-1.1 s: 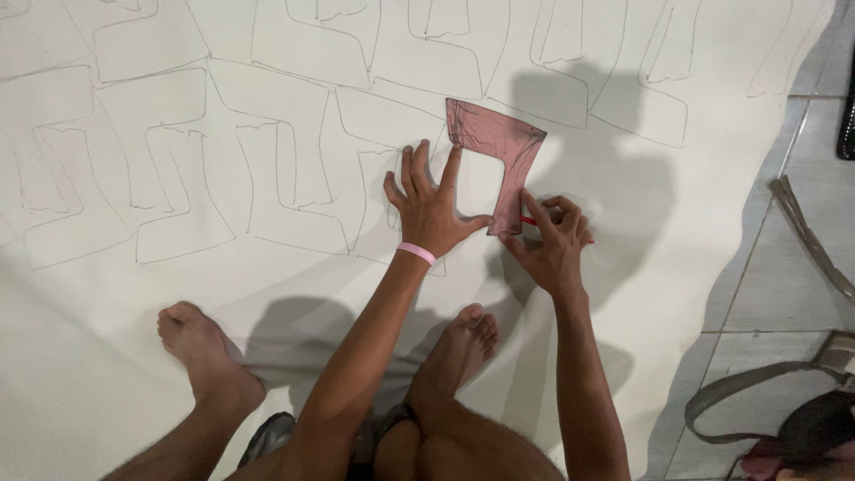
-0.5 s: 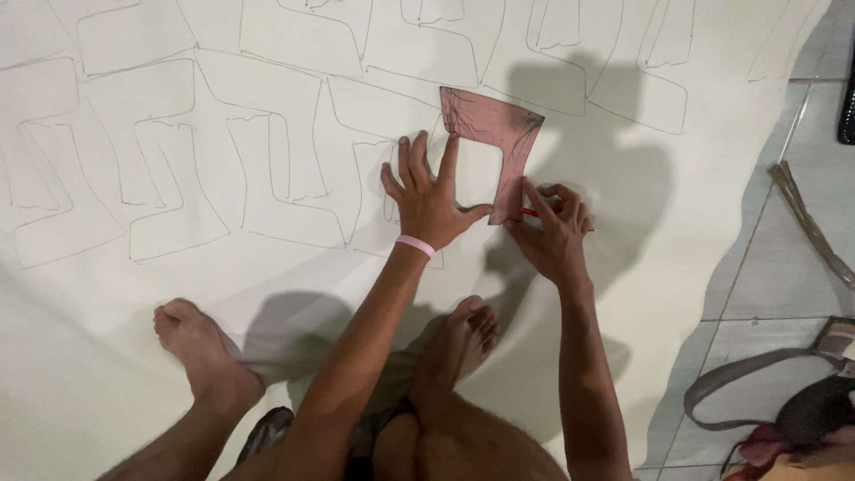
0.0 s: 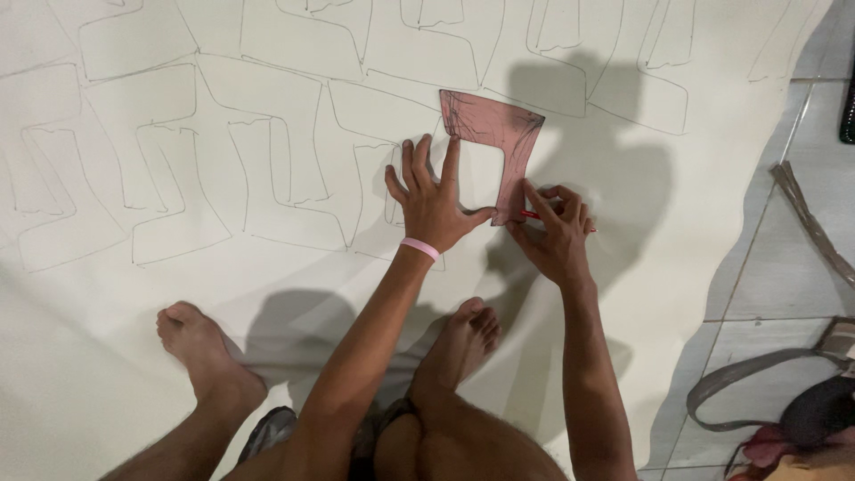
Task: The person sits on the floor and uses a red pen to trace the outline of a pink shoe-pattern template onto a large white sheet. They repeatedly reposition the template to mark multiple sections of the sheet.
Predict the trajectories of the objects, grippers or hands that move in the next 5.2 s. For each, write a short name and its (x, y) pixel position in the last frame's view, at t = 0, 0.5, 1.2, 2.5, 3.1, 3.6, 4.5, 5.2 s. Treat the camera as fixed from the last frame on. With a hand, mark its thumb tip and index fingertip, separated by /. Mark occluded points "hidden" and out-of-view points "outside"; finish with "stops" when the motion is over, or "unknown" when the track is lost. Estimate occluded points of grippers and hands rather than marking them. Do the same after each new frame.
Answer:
pink shoe-pattern template: (514, 139) (513, 140) (517, 140) (480, 111) (511, 131) (512, 141) (422, 113) (468, 233)
red pen: (537, 216) (537, 216) (541, 215) (473, 145) (537, 106) (544, 217) (593, 270) (542, 268)
left hand: (496, 214)/(453, 139) (495, 214)/(453, 140) (495, 217)/(465, 141) (532, 202)/(539, 159) (518, 193)/(524, 164) (492, 216)/(511, 165) (428, 122)/(412, 118) (448, 241)/(454, 183)
right hand: (509, 229)/(524, 187) (509, 231)/(525, 188) (511, 228)/(527, 186) (479, 144)/(469, 139) (535, 112)/(523, 98) (547, 219)/(535, 191) (596, 272)/(584, 262) (517, 276)/(533, 253)

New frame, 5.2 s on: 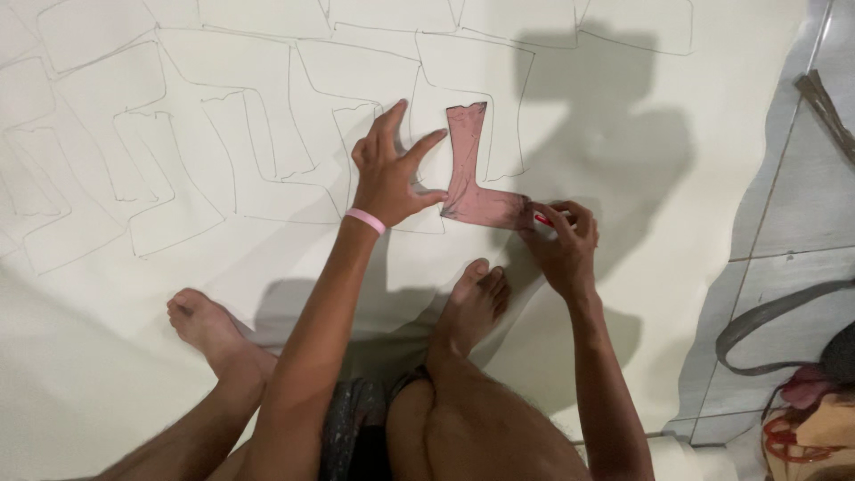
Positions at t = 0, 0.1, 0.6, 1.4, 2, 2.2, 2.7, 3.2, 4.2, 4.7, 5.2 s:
pink shoe-pattern template: (466, 191) (468, 189) (469, 188) (468, 187) (467, 189) (466, 188) (465, 186) (466, 185) (470, 180) (472, 183) (482, 183)
red pen: (548, 220) (550, 222) (548, 225) (543, 231) (542, 232) (541, 231) (540, 230) (541, 230) (494, 186) (483, 161) (528, 94)
left hand: (446, 201)/(444, 138) (449, 203)/(448, 141) (450, 207)/(453, 142) (449, 207)/(452, 140) (448, 209)/(451, 142) (448, 211)/(451, 142) (446, 207)/(449, 140) (449, 214)/(450, 139) (494, 201)/(498, 162) (456, 193)/(485, 164) (481, 178)/(483, 157)
right hand: (523, 231)/(537, 205) (527, 230)/(539, 205) (526, 232)/(538, 207) (524, 236)/(535, 210) (524, 236)/(533, 211) (523, 236)/(533, 211) (523, 233)/(532, 209) (521, 232)/(534, 210) (489, 207)/(466, 195) (492, 174)/(476, 172) (515, 93)/(511, 97)

